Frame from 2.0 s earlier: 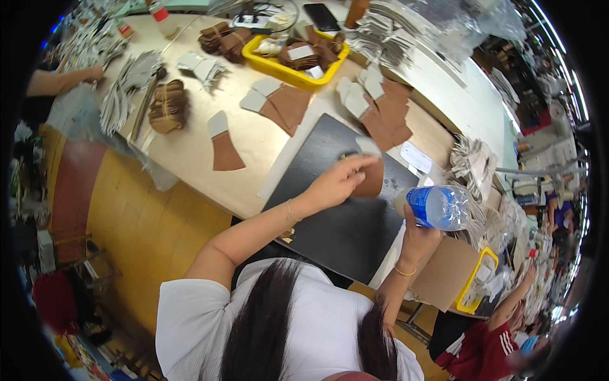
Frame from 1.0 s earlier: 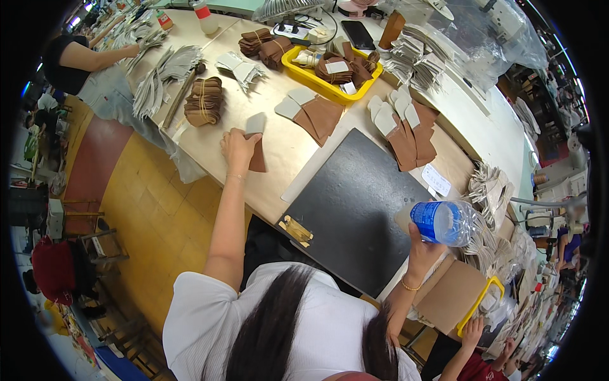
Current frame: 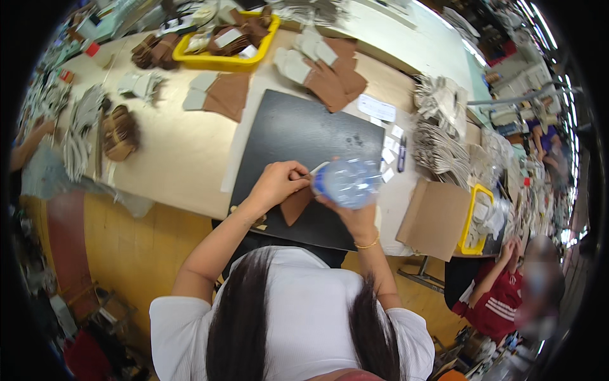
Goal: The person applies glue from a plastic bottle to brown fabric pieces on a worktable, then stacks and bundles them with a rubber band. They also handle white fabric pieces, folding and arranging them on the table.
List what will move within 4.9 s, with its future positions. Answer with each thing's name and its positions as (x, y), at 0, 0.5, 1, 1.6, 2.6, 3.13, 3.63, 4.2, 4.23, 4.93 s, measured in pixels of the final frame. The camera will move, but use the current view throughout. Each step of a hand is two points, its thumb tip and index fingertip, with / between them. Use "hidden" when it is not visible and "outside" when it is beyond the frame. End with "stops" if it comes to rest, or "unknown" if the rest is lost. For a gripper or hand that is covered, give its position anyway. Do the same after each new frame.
plastic glue bottle with blue label: (344, 183) (345, 177) (324, 172) (347, 160) (335, 176) (377, 178) (425, 183) (448, 141) (449, 132) (430, 101)
brown fabric piece with grey tip: (298, 201) (293, 201) (280, 204) (281, 192) (282, 204) (297, 192) (336, 82) (336, 69) stops
left hand: (304, 183)/(302, 175) (299, 181)/(296, 174) (294, 177)/(290, 169) (287, 175)/(285, 166) (297, 177)/(294, 173) (299, 178)/(295, 178) (326, 84)/(323, 76) (331, 151)/(334, 131) (331, 161)/(337, 145) (338, 158)/(341, 141)
right hand: (320, 194)/(336, 167) (322, 190)/(340, 160) (305, 187)/(335, 148) (322, 173)/(355, 143) (316, 187)/(345, 151) (351, 188)/(376, 164) (386, 185)/(413, 172) (413, 139)/(430, 136) (415, 129)/(432, 127) (405, 100)/(438, 104)

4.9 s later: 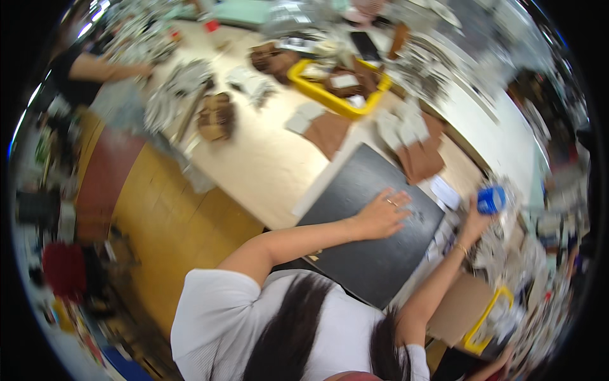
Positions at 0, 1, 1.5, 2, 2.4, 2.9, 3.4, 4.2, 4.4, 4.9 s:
banded bundle of tan-brown pieces: (216, 127) (216, 127) (219, 146) (332, 203) (376, 232) (373, 225) (392, 213) (372, 202) (384, 207) (388, 215)
banded bundle of dark brown pieces: (218, 105) (218, 105) (217, 119) (340, 158) (385, 196) (383, 190) (369, 245) (348, 233) (349, 235) (363, 242)
yellow rubber band: (211, 115) (211, 115) (253, 140) (318, 182) (372, 215) (387, 208) (413, 228) (408, 244) (407, 246) (419, 243)
left hand: (400, 225)/(408, 211) (207, 100)/(198, 105) (201, 118)/(215, 117) (311, 155)/(352, 172) (367, 190)/(384, 196) (383, 212)/(359, 172) (379, 209)/(377, 184) (349, 185)/(367, 195) (357, 195)/(380, 214) (374, 217)/(376, 189)
right hand: (472, 192)/(497, 203) (391, 222)/(400, 207) (406, 320)/(302, 278) (464, 357)/(302, 341) (440, 351)/(343, 354) (388, 229)/(398, 226) (423, 244)/(417, 255) (425, 265)/(419, 269) (408, 264)/(412, 259) (437, 261)/(426, 263)

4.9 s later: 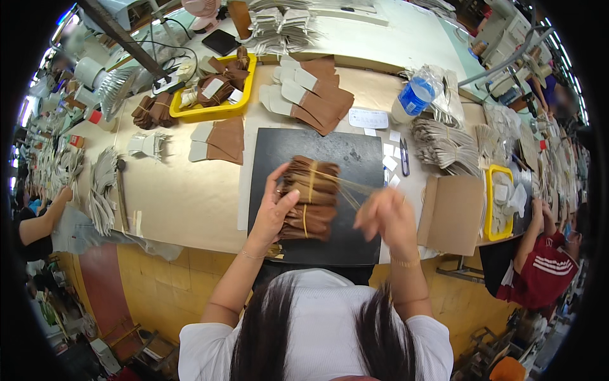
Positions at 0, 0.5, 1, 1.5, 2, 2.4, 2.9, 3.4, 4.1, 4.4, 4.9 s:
banded bundle of tan-brown pieces: (313, 180) (307, 176) (302, 205) (275, 184) (248, 179) (209, 182) (201, 193) (198, 197) (174, 209) (125, 178) (85, 153)
banded bundle of dark brown pieces: (306, 219) (308, 216) (308, 177) (351, 184) (342, 190) (323, 183) (324, 178) (327, 176) (333, 177) (332, 177) (339, 176)
left hand: (298, 191)/(289, 164) (285, 185)/(292, 169) (306, 213)/(264, 164) (240, 196)/(266, 174) (224, 191)/(237, 178) (198, 190)/(194, 178) (177, 193)/(185, 193) (191, 197)/(186, 196) (151, 208)/(155, 206) (101, 178)/(92, 179) (72, 148)/(62, 162)
right hand: (380, 198)/(373, 204) (411, 176)/(422, 175) (325, 206)/(336, 179) (361, 194)/(363, 158) (344, 187)/(340, 160) (325, 173)/(330, 151) (322, 166)/(330, 146) (331, 163)/(334, 147) (336, 160)/(336, 146) (331, 163)/(328, 152) (339, 163)/(339, 152)

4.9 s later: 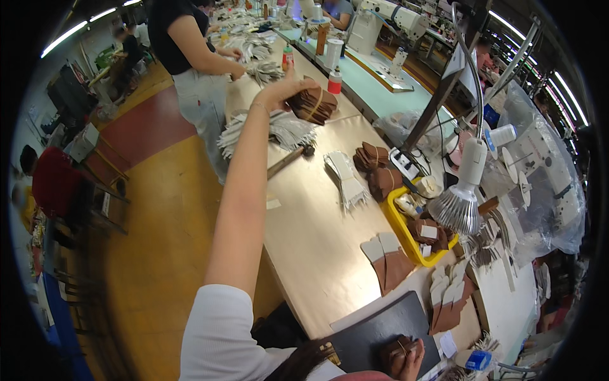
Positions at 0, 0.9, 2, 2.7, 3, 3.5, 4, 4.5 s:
banded bundle of tan-brown pieces: (313, 103) (292, 199) (291, 197) (288, 207) (307, 222) (343, 286) stops
bundle of white fabric pieces: (345, 180) (345, 180) (345, 180) (345, 180) (345, 180) (345, 180) (345, 182) (338, 203)
left hand: (318, 86)/(285, 67) (280, 181)/(303, 180) (281, 177)/(302, 179) (280, 184)/(301, 191) (301, 202)/(312, 206) (346, 279)/(335, 267) (346, 185)/(361, 177) (335, 212)/(353, 202)
right hand: (411, 350)/(415, 342) (393, 356)/(402, 351) (398, 357)/(411, 347) (412, 352)/(412, 344) (411, 350)/(407, 348) (411, 349)/(410, 345) (409, 350)/(409, 344) (406, 350)/(406, 346)

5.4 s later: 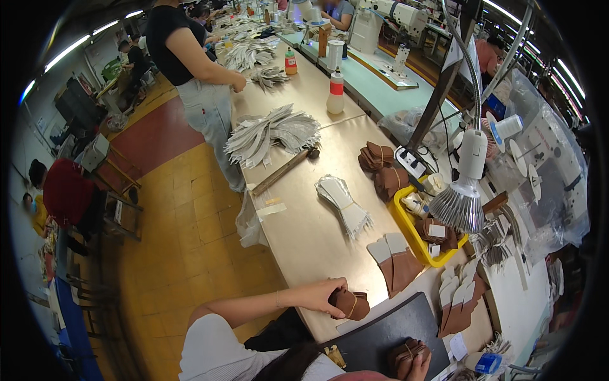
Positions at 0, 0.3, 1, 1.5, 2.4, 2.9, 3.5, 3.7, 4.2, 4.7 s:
banded bundle of tan-brown pieces: (349, 303) (340, 251) (350, 119) (376, 138) (367, 147) stops
banded bundle of dark brown pieces: (408, 356) (407, 357) (407, 358) (406, 357) (413, 351) (410, 356) (388, 297) (369, 268) (328, 145) (342, 153)
left hand: (343, 317)/(345, 291) (332, 259)/(334, 234) (346, 117)/(338, 119) (372, 133)/(362, 132) (364, 143)/(353, 142) (361, 141)/(340, 128) (382, 315)/(380, 277) (365, 268)/(367, 248) (326, 141)/(319, 137) (336, 143)/(333, 141)
right hand: (409, 358)/(419, 349) (411, 358)/(419, 350) (418, 355)/(416, 353) (417, 357)/(419, 347) (417, 353)/(418, 344) (416, 354)/(418, 346) (409, 299)/(410, 286) (401, 300)/(404, 284) (395, 323)/(396, 316) (388, 326)/(389, 321)

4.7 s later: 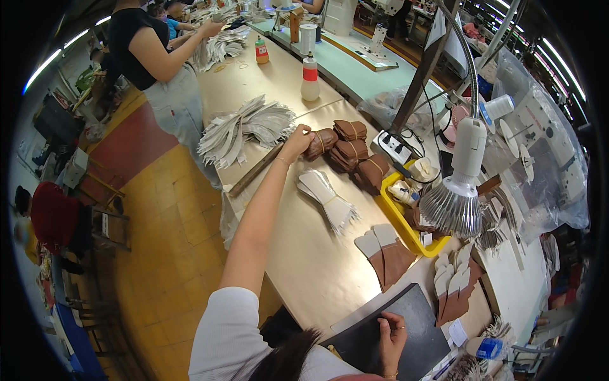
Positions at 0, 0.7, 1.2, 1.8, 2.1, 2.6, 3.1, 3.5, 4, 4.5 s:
bundle of white fabric pieces: (326, 201) (326, 201) (326, 201) (326, 201) (331, 215) (364, 339) (377, 355) (386, 355) (377, 359) (358, 375)
thin yellow rubber band: (328, 201) (328, 201) (328, 201) (342, 255) (349, 284) (359, 330) (383, 356) (391, 358) (383, 360) outside
left hand: (313, 133)/(310, 130) (319, 142)/(313, 138) (300, 165)/(291, 150) (314, 199)/(343, 183) (313, 225)/(326, 204) (362, 316)/(369, 315) (384, 358)/(380, 345) (390, 361)/(386, 345) (382, 363)/(379, 353) (335, 380)/(362, 362)
right hand: (383, 321)/(384, 315) (379, 322)/(378, 319) (388, 335)/(389, 333) (375, 333)/(379, 330) (377, 335)/(380, 331) (373, 349)/(385, 342) (375, 354)/(381, 355) (385, 365)/(391, 362) (381, 366)/(383, 367) outside/(420, 378)

